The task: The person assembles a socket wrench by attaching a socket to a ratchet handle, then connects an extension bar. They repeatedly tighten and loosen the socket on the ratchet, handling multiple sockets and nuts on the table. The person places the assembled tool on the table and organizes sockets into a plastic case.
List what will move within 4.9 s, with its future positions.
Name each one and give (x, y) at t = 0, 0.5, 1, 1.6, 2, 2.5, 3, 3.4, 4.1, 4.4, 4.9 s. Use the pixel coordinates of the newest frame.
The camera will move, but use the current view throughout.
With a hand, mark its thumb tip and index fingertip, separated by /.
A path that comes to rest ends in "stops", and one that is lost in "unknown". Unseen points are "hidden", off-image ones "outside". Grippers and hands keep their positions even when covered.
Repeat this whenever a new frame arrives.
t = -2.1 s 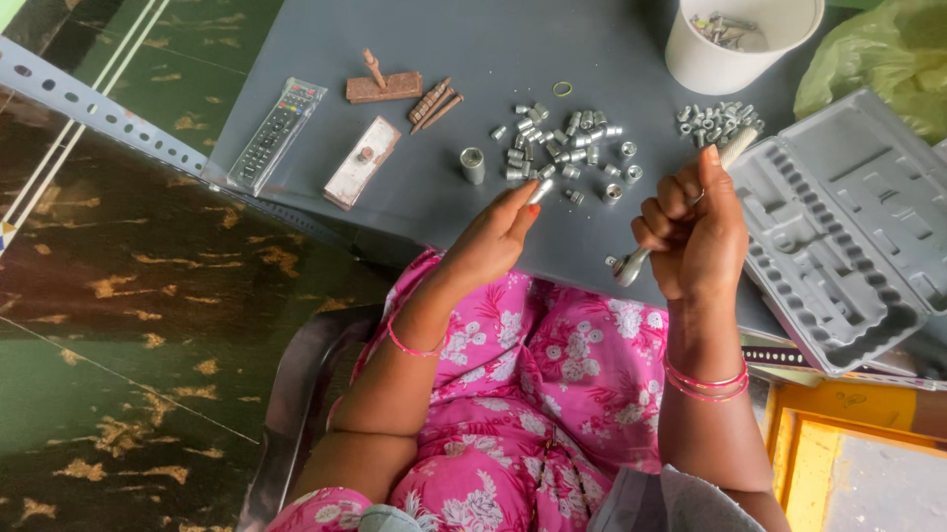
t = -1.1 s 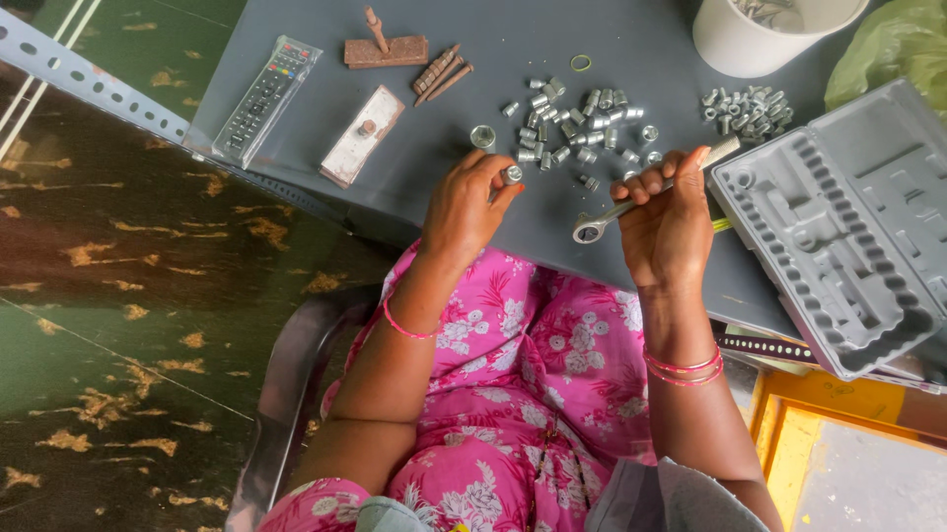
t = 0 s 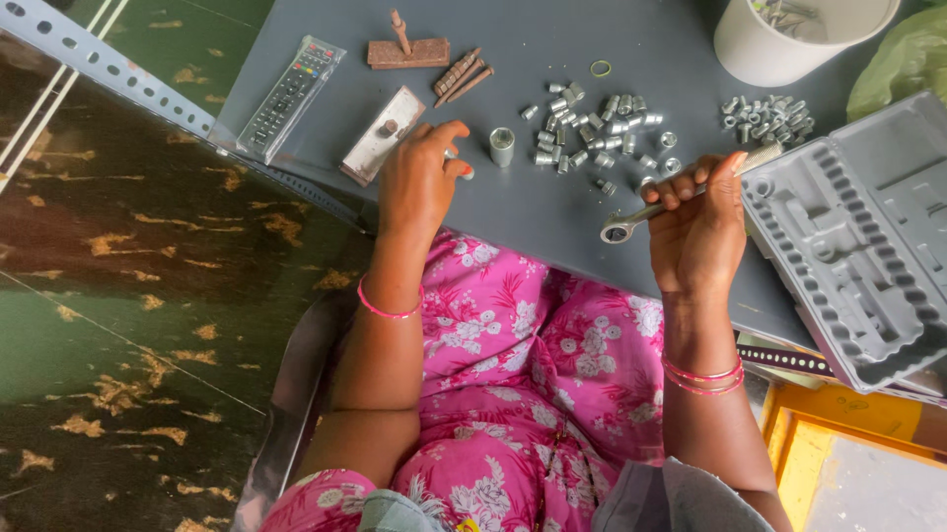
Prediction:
silver ratchet handle: (690, 194) (688, 195) (683, 193) (672, 201) (638, 201) (543, 190) (555, 188) (566, 207) (570, 200) stops
short silver extension bar: (460, 166) (478, 139) stops
left hand: (461, 164)/(462, 133) (478, 144)/(481, 81) (476, 158)/(462, 78) (618, 252)/(619, 204) (589, 230)/(589, 199) (488, 165)/(493, 156) (492, 187)/(505, 155) (546, 200)/(542, 153) (540, 178)/(533, 170) (535, 171)/(527, 174) (535, 171)/(537, 183)
right hand: (750, 161)/(702, 181) (748, 163)/(702, 184) (743, 162)/(698, 183) (752, 171)/(708, 187) (707, 168)/(693, 146) (587, 223)/(585, 211) (598, 210)/(600, 198) (571, 235)/(561, 237) (582, 222)/(567, 241) (577, 223)/(566, 237) (587, 218)/(571, 236)

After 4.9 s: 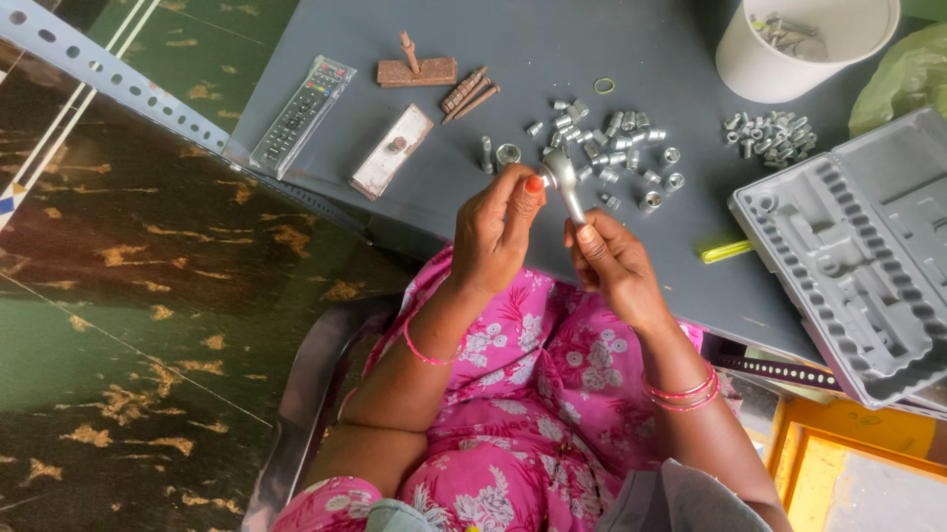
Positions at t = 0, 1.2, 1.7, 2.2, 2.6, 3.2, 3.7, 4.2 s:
silver ratchet handle: (573, 204) (563, 214) (575, 209) (644, 170) (664, 186) (550, 70) (503, 25) (490, 41)
left hand: (536, 181)/(538, 192) (528, 183)/(529, 175) (537, 180)/(531, 166) (495, 166)/(490, 156) (491, 187)/(505, 150) (420, 21)/(389, 2) (413, 46)/(393, 28) (424, 46)/(414, 32)
right hand: (587, 226)/(571, 244) (573, 238)/(562, 253) (589, 231)/(573, 250) (658, 196)/(633, 199) (680, 215)/(657, 214) (557, 86)/(567, 79) (508, 37)/(512, 29) (493, 58)/(508, 49)

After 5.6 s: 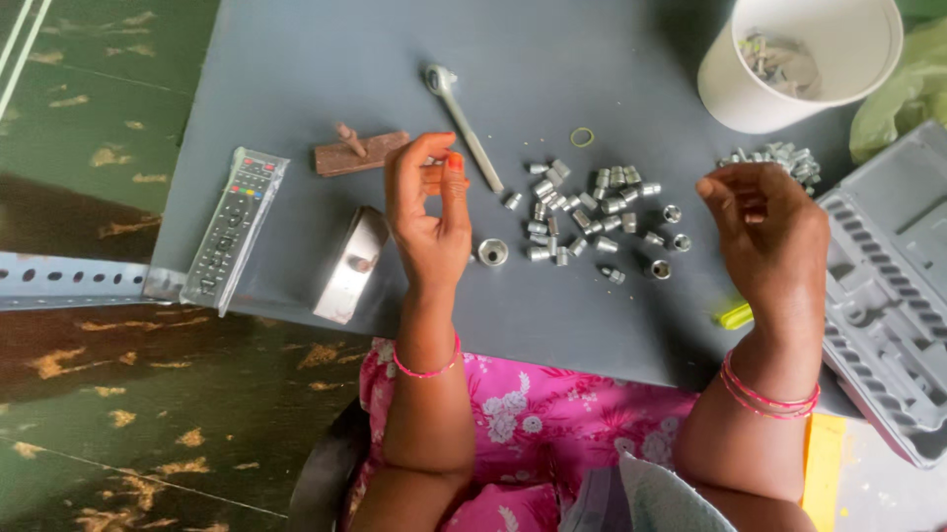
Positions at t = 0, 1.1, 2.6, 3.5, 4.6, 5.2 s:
gray plastic socket case: (894, 281) (894, 281) (894, 281) (894, 281) (894, 281) (891, 317)
left hand: (457, 161)/(447, 141) (645, 296)/(658, 268) (595, 261)/(604, 242) (642, 265)/(636, 244) (691, 379)/(695, 355) (688, 364)/(690, 342)
right hand: (706, 185)/(718, 184) (671, 231)/(660, 214) (672, 243)/(650, 212) (745, 246)/(740, 222) (929, 376)/outside (910, 341)/(920, 333)

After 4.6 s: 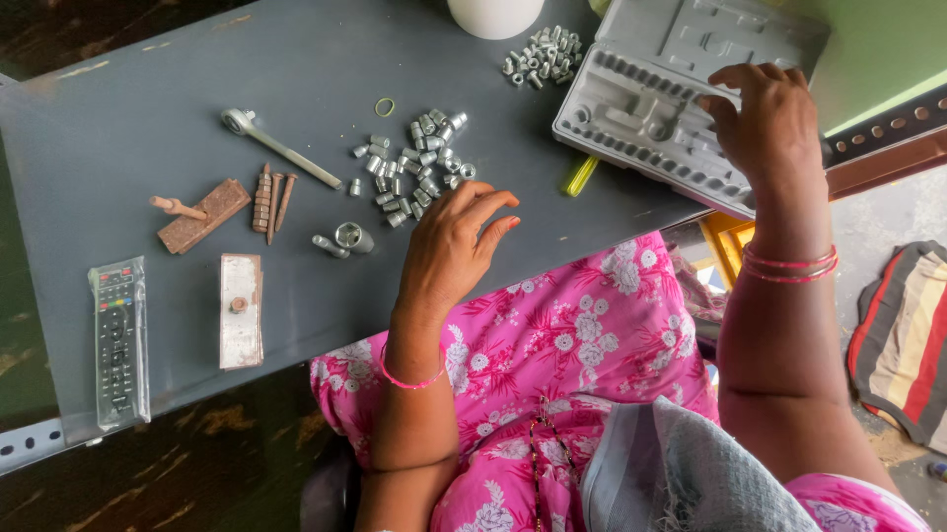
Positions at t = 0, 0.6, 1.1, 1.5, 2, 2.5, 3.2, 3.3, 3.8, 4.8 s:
gray plastic socket case: (684, 92) (690, 76) (698, 70) (621, 33) (357, 5) (338, 30) (353, 62) (352, 60) (359, 71) (385, 98)
left hand: (515, 221)/(508, 200) (506, 211)/(497, 193) (494, 210)/(485, 196) (440, 183)/(436, 171) (222, 239)/(214, 230) (193, 252)/(185, 244) (216, 213)/(210, 208) (216, 211)/(209, 206) (215, 200)/(208, 194) (228, 186)/(222, 175)
right hand: (711, 101)/(720, 85) (704, 85)/(704, 73) (736, 67)/(728, 60) (669, 38)/(643, 30) outside outside/(336, 2) (341, 53)/(323, 47) (344, 55)/(324, 47) (348, 67)/(330, 54) (378, 95)/(355, 79)

